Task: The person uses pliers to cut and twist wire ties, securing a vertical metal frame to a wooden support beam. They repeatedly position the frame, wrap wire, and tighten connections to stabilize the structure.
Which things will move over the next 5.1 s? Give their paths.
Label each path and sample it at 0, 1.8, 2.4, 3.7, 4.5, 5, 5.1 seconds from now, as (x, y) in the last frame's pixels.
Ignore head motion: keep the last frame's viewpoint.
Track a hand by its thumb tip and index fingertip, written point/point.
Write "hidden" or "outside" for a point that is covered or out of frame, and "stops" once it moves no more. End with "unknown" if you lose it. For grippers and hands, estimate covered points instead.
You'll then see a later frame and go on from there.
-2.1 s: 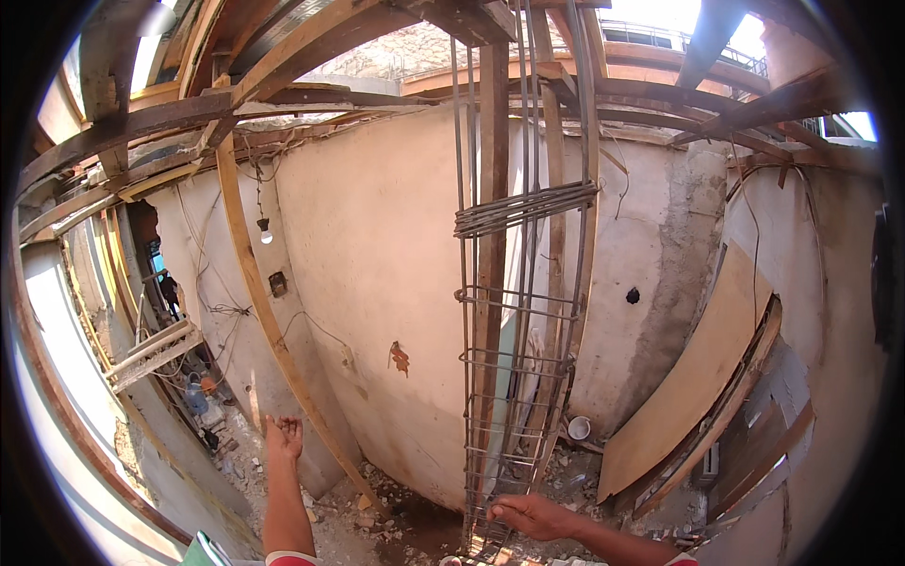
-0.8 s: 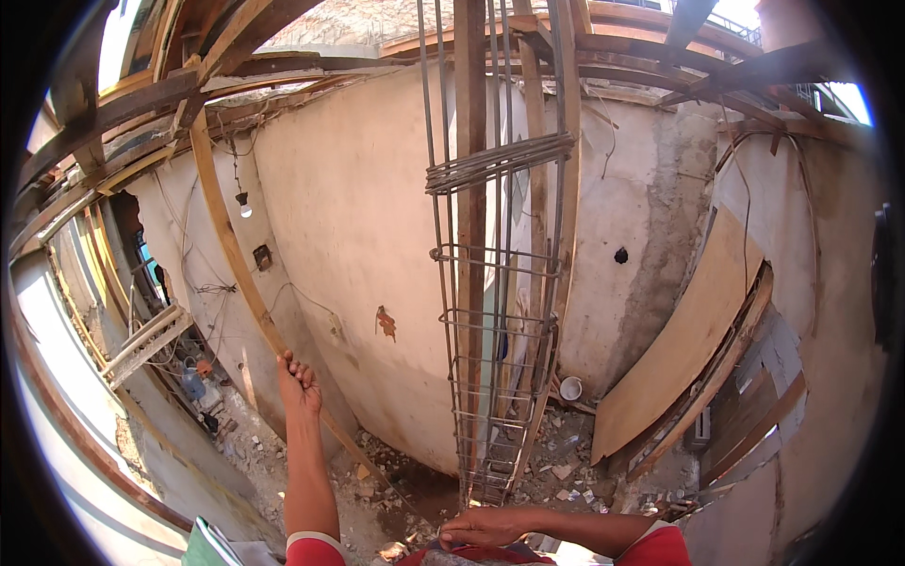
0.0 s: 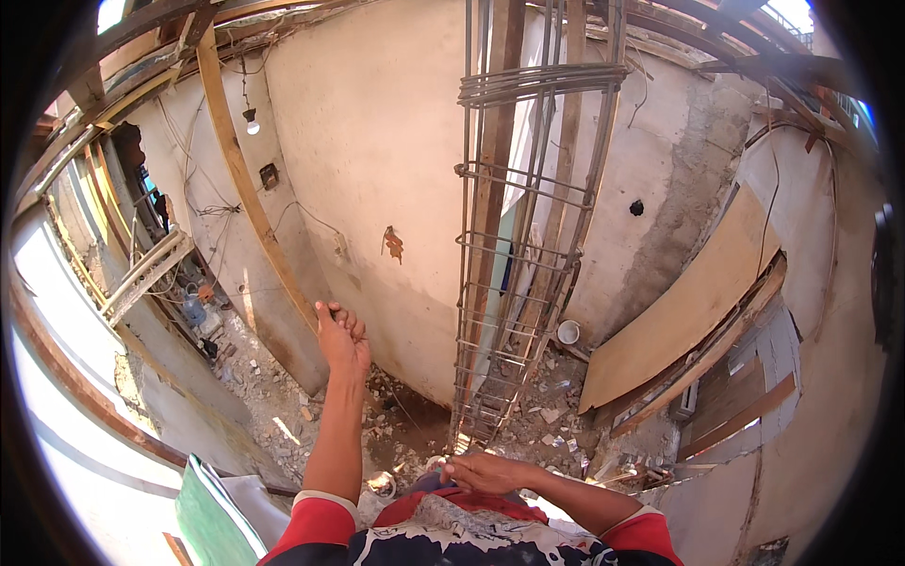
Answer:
thin piece of tie wire: hidden (456, 389) (447, 233) (454, 273) (448, 249) (461, 238) (474, 233)
left hand: (316, 304)/(335, 308) (446, 374)/(461, 383) (458, 238)/(467, 251) (436, 270)/(443, 271) (457, 254)/(468, 263) (467, 242)/(473, 242) (466, 241)/(471, 241)
right hand: (449, 467)/(459, 479) (463, 398)/(464, 397) (546, 267)/(551, 268) (480, 262)/(477, 262) (447, 246)/(445, 238) (455, 214)/(454, 203) (477, 225)/(481, 216)

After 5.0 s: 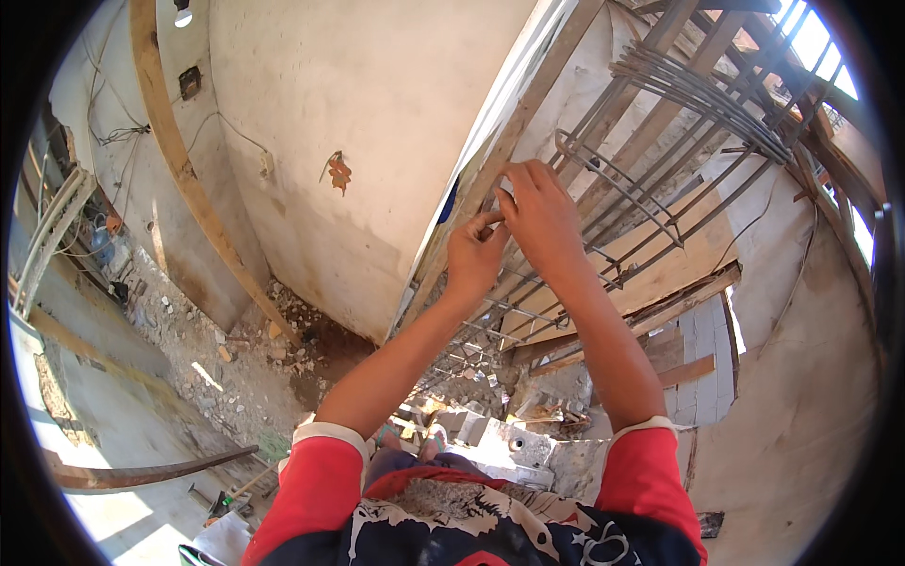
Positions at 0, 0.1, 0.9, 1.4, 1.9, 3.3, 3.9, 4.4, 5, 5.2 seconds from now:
pliers with red and green handles: hidden hidden hidden hidden hidden (497, 292) (507, 311) (505, 315) (498, 300) (509, 305)
thin piece of tie wire: (498, 215) (515, 213) (502, 235) (514, 235) (492, 225) (494, 250) (503, 244) (501, 243) (508, 241) (513, 245)
left hand: (508, 225)/(509, 222) (506, 223)/(505, 219) (496, 234)/(495, 227) (523, 286)/(505, 252) (473, 232)/(481, 252) (486, 267)/(486, 255) (525, 266)/(515, 287) (523, 261)/(512, 277) (522, 253)/(513, 269) (529, 246)/(529, 272)
right hand: (513, 192)/(515, 177) (541, 215)/(545, 202) (508, 249)/(514, 244) (500, 240)/(506, 242) (568, 320)/(563, 316) (491, 308)/(491, 299) (511, 330)/(508, 325) (504, 342)/(507, 331) (507, 324)/(499, 302) (514, 334)/(496, 318)

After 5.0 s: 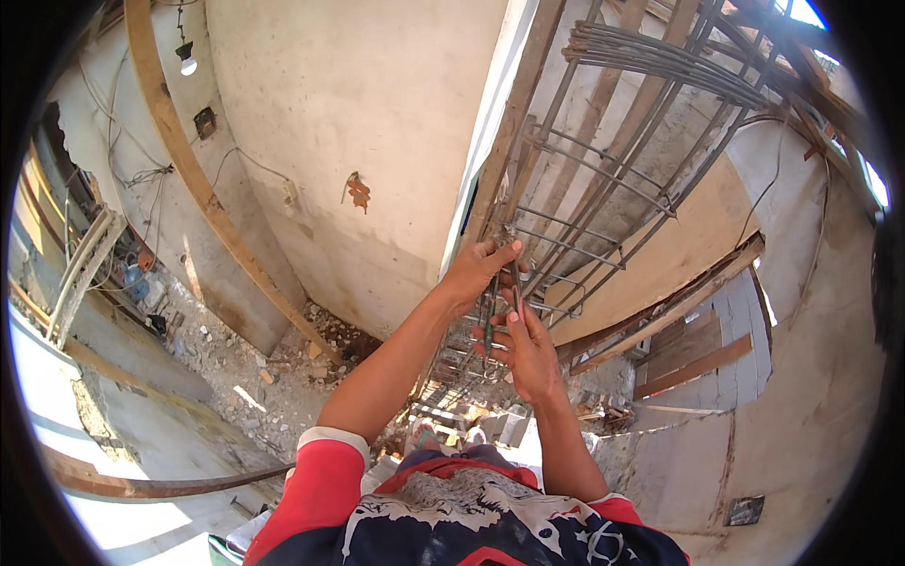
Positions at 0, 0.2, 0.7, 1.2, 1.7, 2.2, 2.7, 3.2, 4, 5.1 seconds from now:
pliers with red and green handles: (503, 290) (515, 293) (537, 300) (501, 314) (495, 309) stops
thin piece of tie wire: (508, 233) (513, 237) (510, 247) (497, 242) (488, 235) (492, 231) stops
left hand: (519, 242)/(516, 260) (524, 235)/(530, 260) (547, 257)/(546, 276) (525, 255)/(516, 281) (514, 259)/(505, 280) (513, 257)/(506, 281) (517, 258)/(508, 275) (518, 238)/(518, 270) (519, 252)/(510, 272) (518, 257)/(509, 283)
right hand: (513, 311)/(507, 292) (522, 320)/(505, 308) (536, 317)/(549, 302) (527, 337)/(494, 342) (500, 334)/(495, 334) (511, 325)/(483, 334) (506, 326)/(476, 334) (508, 320)/(486, 336) (509, 323)/(496, 329) (500, 317)/(480, 330)

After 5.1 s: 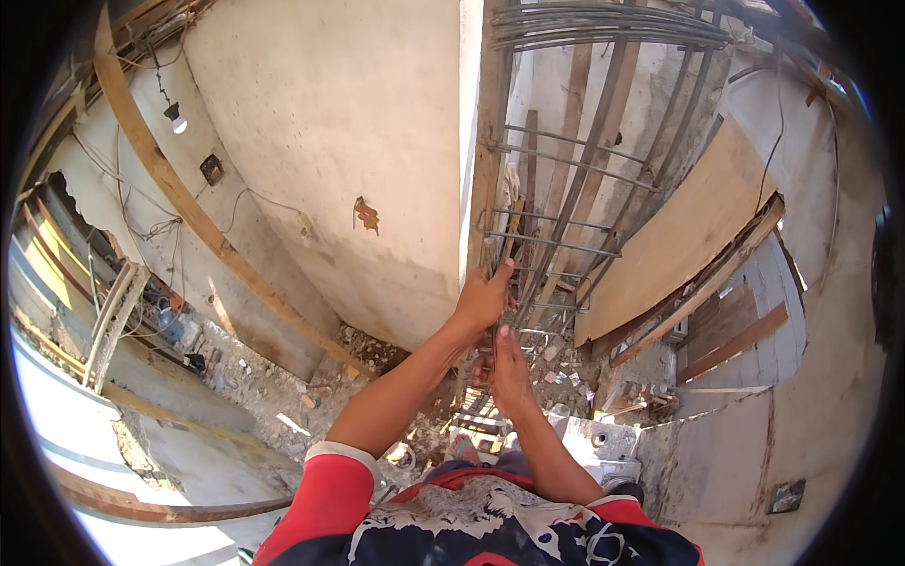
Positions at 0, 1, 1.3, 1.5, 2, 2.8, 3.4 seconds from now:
left hand: (511, 262)/(507, 288) (503, 251)/(512, 275) (501, 249)/(511, 272) (505, 249)/(509, 276) (518, 252)/(521, 279) (511, 274)/(502, 293) (502, 267)/(484, 266)
right hand: (499, 326)/(481, 340) (511, 330)/(491, 314) (514, 325)/(494, 314) (516, 325)/(497, 313) (501, 341)/(522, 322) (492, 335)/(476, 345) (515, 333)/(484, 340)

